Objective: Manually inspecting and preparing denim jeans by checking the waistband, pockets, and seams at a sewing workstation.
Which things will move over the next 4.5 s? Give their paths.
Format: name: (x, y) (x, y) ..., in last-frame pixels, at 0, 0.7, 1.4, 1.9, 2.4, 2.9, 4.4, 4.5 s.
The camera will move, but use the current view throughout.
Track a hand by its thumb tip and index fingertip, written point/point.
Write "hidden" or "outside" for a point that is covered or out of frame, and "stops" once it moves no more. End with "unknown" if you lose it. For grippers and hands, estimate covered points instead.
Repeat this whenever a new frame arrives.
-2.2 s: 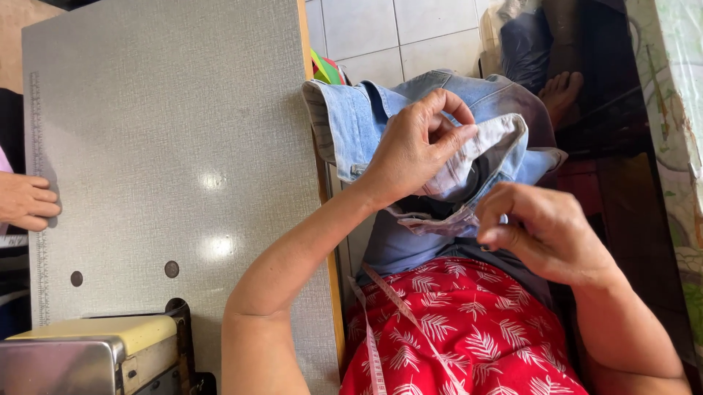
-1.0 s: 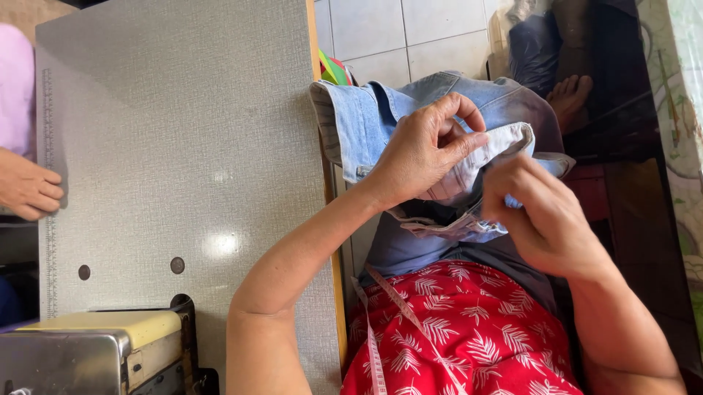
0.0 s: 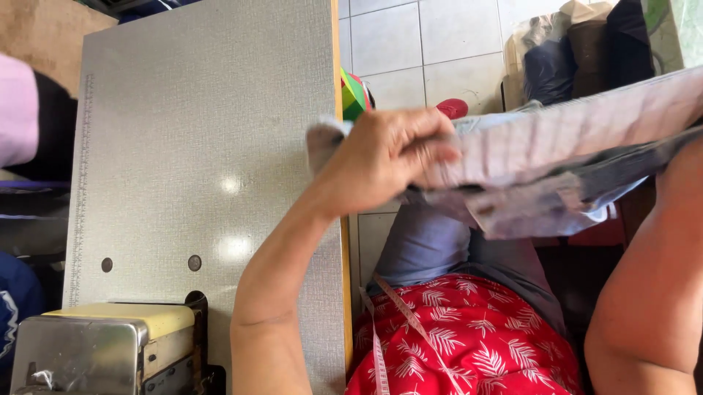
light blue denim jeans: (527, 165) (491, 155) (500, 133) (506, 132) (510, 134) (512, 133) (500, 138) (504, 133)
right hand: (700, 72)/(679, 59) (554, 114)/(549, 104) (463, 169)/(467, 163) (464, 169)/(467, 166) (468, 167)/(470, 163) (466, 165)/(473, 164) (483, 173)/(493, 181) (474, 165)/(481, 167)

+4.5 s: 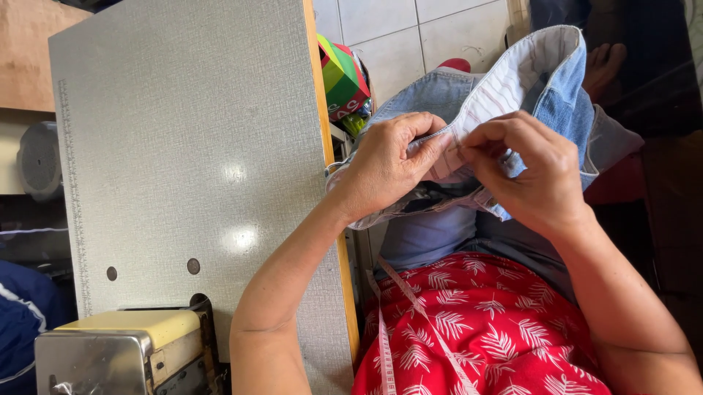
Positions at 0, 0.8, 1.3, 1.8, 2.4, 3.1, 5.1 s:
light blue denim jeans: (497, 110) (499, 112) (501, 114) (500, 114) (504, 116) (511, 136) (518, 73)
left hand: (449, 138)/(437, 152) (448, 156)/(441, 159) (445, 146)/(440, 161) (449, 143)/(442, 153) (451, 144)/(447, 156) (452, 163)/(452, 159) (468, 101)/(471, 76)
right hand: (465, 149)/(473, 150) (463, 163)/(479, 165) (466, 155)/(472, 159) (463, 161)/(463, 162) (455, 155)/(461, 158) (527, 195)/(537, 192) outside

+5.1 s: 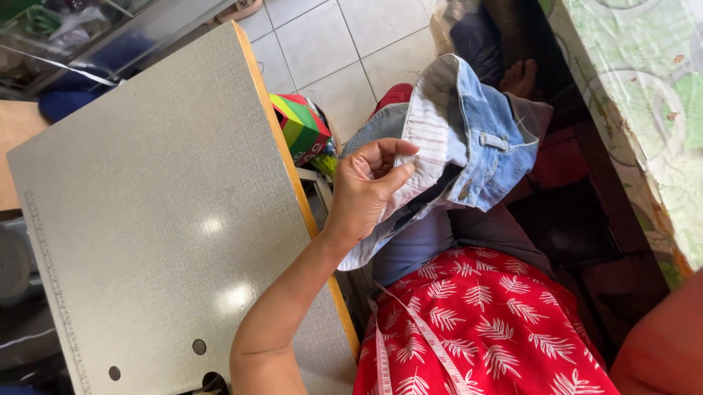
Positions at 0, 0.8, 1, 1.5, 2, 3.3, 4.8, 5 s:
light blue denim jeans: (450, 143) (454, 110) (450, 107) (452, 107) (452, 106) (442, 104) (441, 110) (445, 109)
small thread snips: hidden (459, 158) (455, 158) (456, 158) (455, 160) (487, 156) (426, 221) (438, 193)
left hand: (417, 168)/(414, 149) (434, 152)/(433, 140) (431, 156)/(429, 144) (431, 159)/(432, 150) (434, 156)/(431, 148) (421, 140)/(423, 136) (392, 131)/(393, 123) (407, 142)/(403, 125)
right hand: (666, 143)/(654, 130) (455, 166)/(453, 166) (452, 166)/(450, 166) (453, 165)/(449, 166) (455, 170)/(454, 175) (468, 171)/(475, 176) (420, 240)/(425, 241) (426, 205)/(428, 190)

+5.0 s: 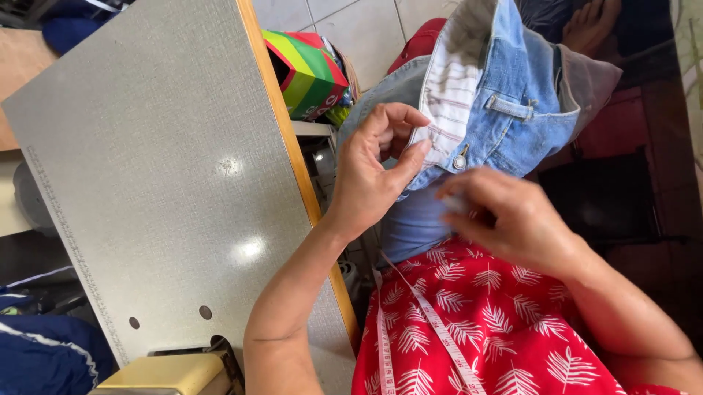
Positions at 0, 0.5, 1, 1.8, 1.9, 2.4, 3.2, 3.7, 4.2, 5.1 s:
light blue denim jeans: (483, 104) (471, 93) (469, 95) (473, 102) (476, 103) (476, 99) (480, 96) (476, 110) (455, 113) (434, 124)
small thread snips: (459, 205) (471, 144) (491, 138) (492, 190) (501, 199) (478, 167) (498, 157) (590, 127) (499, 113) (516, 73)
left hand: (426, 143)/(424, 123) (432, 153)/(423, 128) (431, 152)/(424, 129) (426, 150)/(422, 129) (428, 154)/(427, 129) (428, 148)/(425, 130) (437, 155)/(435, 123) (433, 152)/(433, 122) (403, 184)/(391, 143) (321, 135)/(320, 125)
right hand: (443, 217)/(447, 200) (439, 144)/(463, 150) (473, 131)/(473, 135) (465, 206)/(480, 212) (471, 213)/(494, 223) (447, 157)/(463, 156) (451, 140)/(461, 141) (530, 129)/(540, 154) (468, 103)/(480, 109) (467, 62)/(494, 69)

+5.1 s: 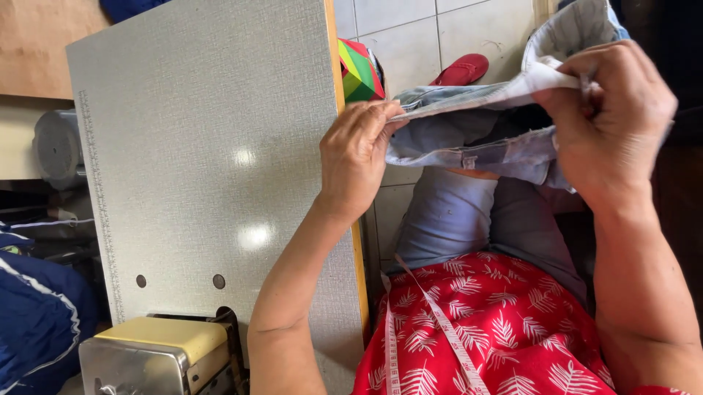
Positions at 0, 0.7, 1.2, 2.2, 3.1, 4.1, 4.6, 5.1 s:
light blue denim jeans: (505, 126) (445, 128) (434, 181) (444, 189) (442, 192) (454, 188) (447, 196) (445, 196)
small thread snips: (590, 93) (530, 132) hidden hidden hidden hidden hidden hidden
left hand: (395, 119)/(400, 108) (421, 139)/(424, 126) (408, 129)/(421, 119) (404, 164)/(401, 169) (406, 164)/(394, 138) (414, 164)/(417, 144) (405, 170)/(408, 156) (403, 174)/(406, 163)
right hand: (543, 78)/(571, 86) (489, 146)/(486, 100) unknown

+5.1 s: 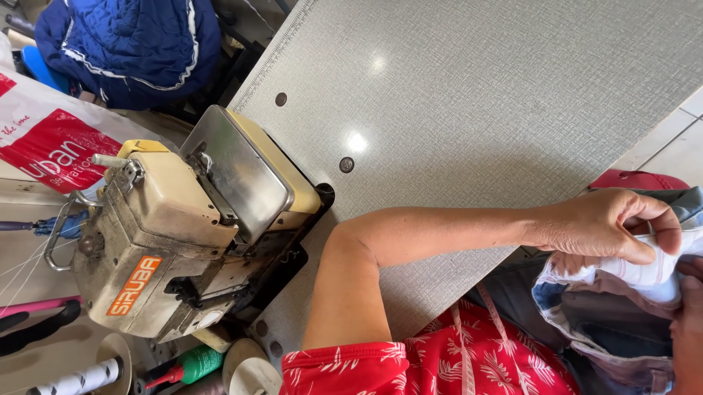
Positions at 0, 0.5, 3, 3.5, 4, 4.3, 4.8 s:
left hand: (648, 258)/(669, 255) (645, 260)/(666, 256) (655, 262)/(678, 259) (656, 262)/(680, 260) (656, 264)/(679, 263) stops

